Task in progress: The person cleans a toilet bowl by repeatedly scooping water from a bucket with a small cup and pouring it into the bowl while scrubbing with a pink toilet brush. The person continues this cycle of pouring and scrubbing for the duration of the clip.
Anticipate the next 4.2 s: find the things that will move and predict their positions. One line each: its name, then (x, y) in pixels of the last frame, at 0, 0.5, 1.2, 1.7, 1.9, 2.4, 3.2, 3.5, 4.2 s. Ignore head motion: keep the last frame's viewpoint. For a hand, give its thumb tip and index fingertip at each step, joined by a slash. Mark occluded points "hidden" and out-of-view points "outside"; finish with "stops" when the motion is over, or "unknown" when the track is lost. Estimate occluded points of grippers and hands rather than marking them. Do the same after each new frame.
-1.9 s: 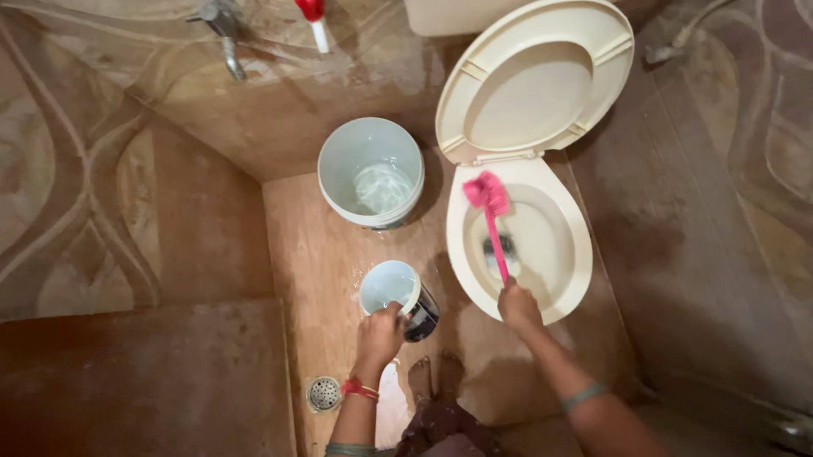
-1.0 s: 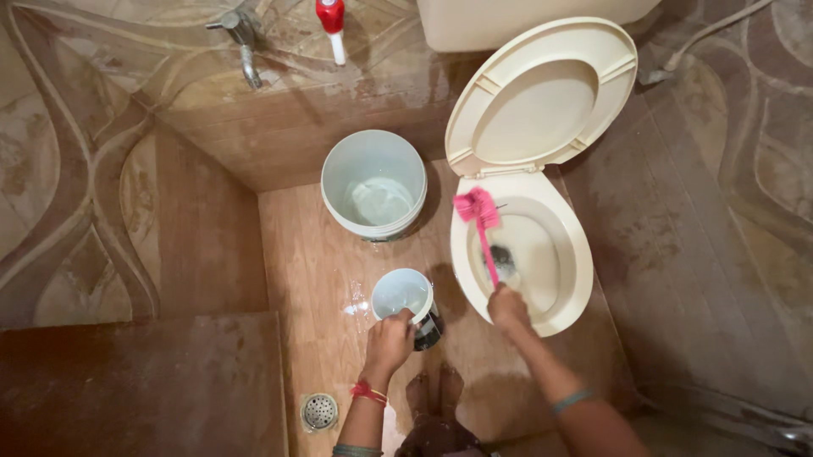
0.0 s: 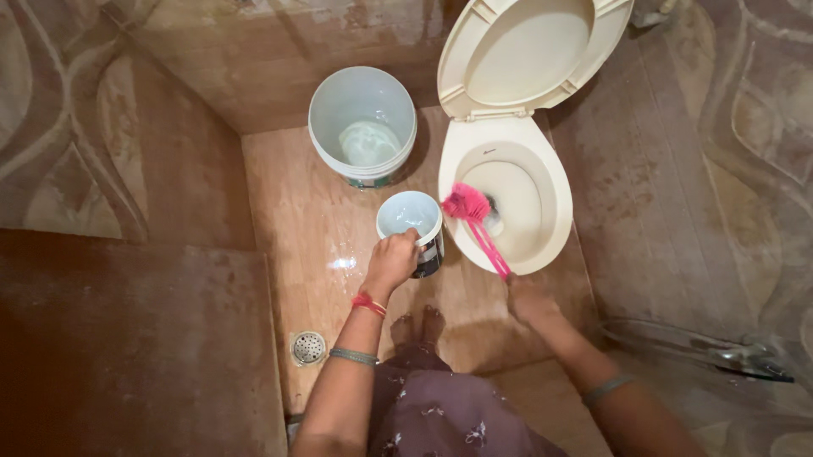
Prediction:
pink toilet brush: (485, 239) (507, 268) (565, 288) (573, 273) (545, 289) (562, 255) (538, 256) (561, 246) (532, 205)
small black and white cup: (412, 230) (420, 229) (427, 224) (442, 223) (449, 225) (452, 217) (465, 216) stops
left hand: (422, 247)/(414, 242) (430, 245)/(422, 240) (438, 240)/(430, 233) (450, 242)/(444, 237) (458, 243)/(452, 238) (460, 236)/(453, 230) (474, 239)/(472, 237) (475, 240)/(467, 242) (470, 241)/(467, 245)
right hand: (517, 290)/(516, 288) (547, 332)/(548, 331) (604, 353)/(604, 340) (594, 343)/(600, 325) (572, 354)/(573, 348) (585, 297)/(583, 295) (568, 281)/(567, 286) (608, 268)/(611, 272) (531, 232)/(530, 228)

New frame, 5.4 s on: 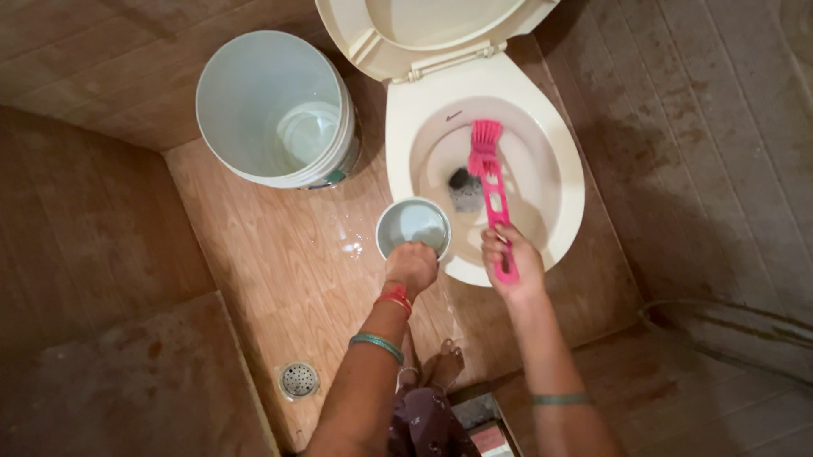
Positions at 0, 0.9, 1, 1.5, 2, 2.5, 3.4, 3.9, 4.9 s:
pink toilet brush: (494, 197) (495, 193) (471, 194) (467, 199) (506, 226) (551, 246) (531, 211) (524, 190) (495, 197)
small black and white cup: (413, 231) (413, 229) (415, 227) (423, 222) stops
left hand: (433, 262)/(427, 266) (430, 258)/(429, 263) (431, 257)/(429, 263) (435, 251)/(436, 254) stops
right hand: (498, 225)/(496, 224) (497, 229)/(491, 221) (480, 239)/(472, 231) (489, 241)/(479, 233) (548, 261)/(537, 240) (619, 256)/(610, 258) (569, 248)/(571, 242) (531, 214)/(524, 217) (518, 245)/(511, 231)

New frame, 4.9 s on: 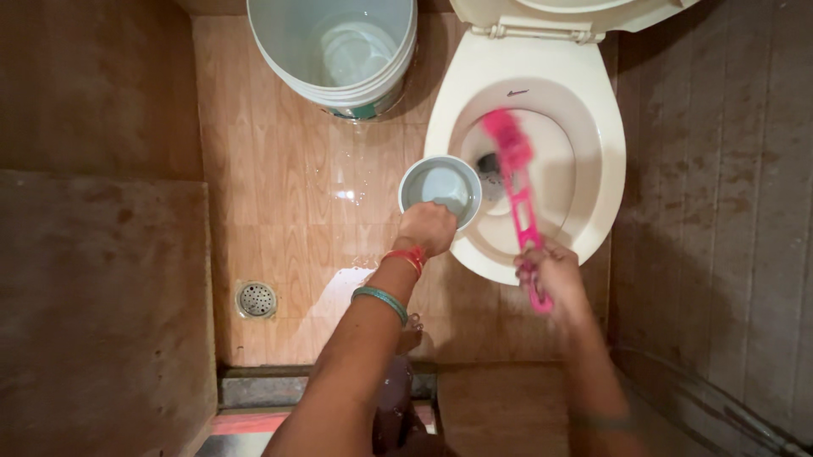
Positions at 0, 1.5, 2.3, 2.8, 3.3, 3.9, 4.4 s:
pink toilet brush: (521, 201) (570, 144) (571, 151) (591, 154) (577, 153) (615, 240) (654, 262)
small black and white cup: (440, 193) (444, 195) (442, 198) (444, 204) (456, 232) stops
left hand: (443, 229)/(441, 231) (449, 230)/(446, 235) (447, 233)/(446, 237) (454, 241)/(455, 243) (468, 269)/(470, 273) stops
right hand: (526, 255)/(523, 240) (543, 252)/(557, 235) (547, 266)/(565, 245) (590, 280)/(618, 256) (598, 257)/(617, 242) (659, 291)/(663, 275) (702, 334)/(689, 297)

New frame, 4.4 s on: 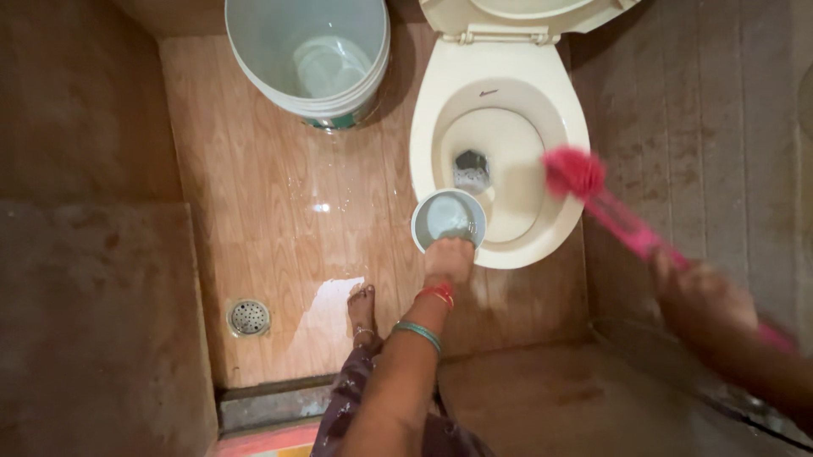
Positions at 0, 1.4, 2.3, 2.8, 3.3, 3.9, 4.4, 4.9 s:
pink toilet brush: (629, 228) (554, 278) (540, 252) (505, 264) (517, 253) (503, 206) (498, 216) (504, 246)
small black and white cup: (448, 223) (387, 260) (403, 235) (364, 263) (382, 258) (377, 236) (403, 204) (405, 199)
left hand: (463, 255)/(464, 259) (385, 302)/(401, 290) (413, 274)/(419, 264) (385, 306)/(381, 288) (402, 300)/(394, 287) (390, 278)/(386, 269) (414, 247)/(414, 234) (416, 239)/(416, 229)
right hand: (678, 285)/(663, 255) (573, 335)/(575, 325) (562, 315)/(555, 314) (549, 300)/(536, 293) (559, 276)/(550, 274) (519, 250)/(509, 240) (527, 250)/(520, 245) (539, 268)/(540, 280)

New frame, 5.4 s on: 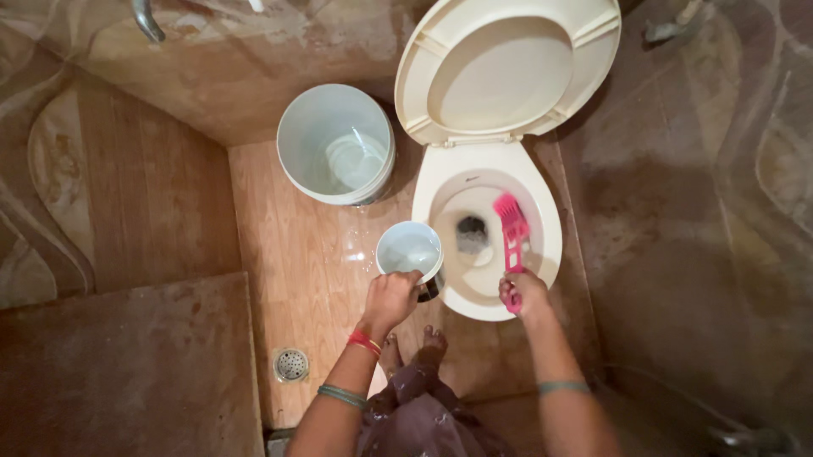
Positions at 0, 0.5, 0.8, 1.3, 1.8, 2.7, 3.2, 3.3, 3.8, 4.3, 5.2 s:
pink toilet brush: (513, 250) (484, 275) (528, 304) (486, 314) (483, 316) (503, 312) (503, 289) (490, 289) (492, 284) (507, 259) (486, 247)
small black and white cup: (410, 258) (388, 272) (385, 280) (383, 287) (379, 289) (427, 268) (441, 276) (441, 277) (435, 274) stops
left hand: (419, 287)/(418, 281) (398, 306)/(399, 297) (390, 307)/(392, 295) (388, 313)/(390, 300) (387, 315)/(386, 305) (439, 292)/(438, 285) (453, 305)/(451, 299) (455, 303)/(452, 300) (451, 301)/(448, 301) (447, 308)/(443, 305) (443, 302)/(442, 304)
right hand: (505, 277)/(505, 273) (502, 321)/(497, 297) (542, 341)/(542, 340) (501, 366)/(498, 342) (522, 397)/(522, 395) (526, 353)/(527, 350) (521, 324)/(524, 326) (512, 322)/(515, 324) (510, 318)/(506, 310) (512, 287)/(507, 275) (479, 279)/(481, 269)

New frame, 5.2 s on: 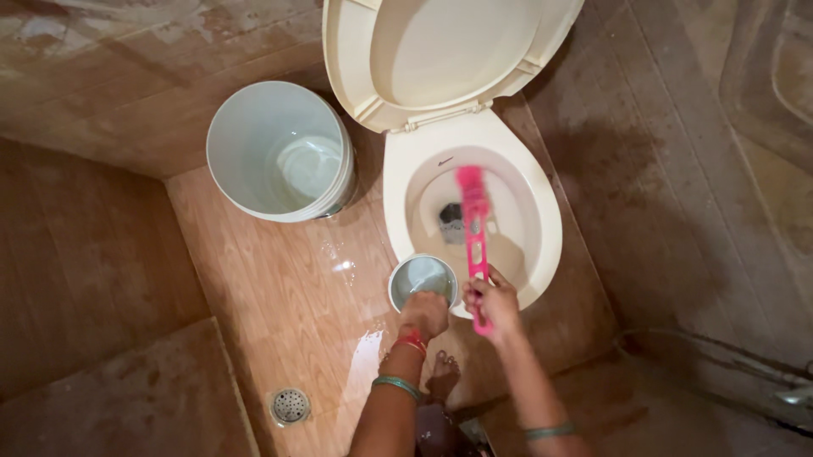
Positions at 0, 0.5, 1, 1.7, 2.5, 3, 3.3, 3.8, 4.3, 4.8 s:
pink toilet brush: (475, 244) (475, 254) (533, 284) (514, 278) (520, 252) (471, 252) (505, 252) (469, 260) (537, 296) (561, 279)
small black and white cup: (422, 286) (422, 282) (422, 281) (429, 283) (426, 286) (426, 287) (425, 285) (422, 284) (429, 330) (444, 268)
left hand: (438, 312)/(437, 313) (437, 309)/(437, 309) (438, 306)/(436, 307) (443, 306)/(442, 310) (441, 311)/(439, 314) (442, 308)/(440, 311) (442, 311)/(440, 314) (439, 309)/(438, 312) (427, 350)/(425, 340) (469, 297)/(456, 286)
right hand: (473, 282)/(473, 270) (488, 296)/(488, 273) (603, 307)/(600, 299) (576, 298)/(563, 290) (552, 282)/(551, 269) (490, 285)/(486, 283) (507, 272)/(505, 273) (490, 308)/(487, 286) (552, 348)/(550, 346) (567, 330)/(559, 308)

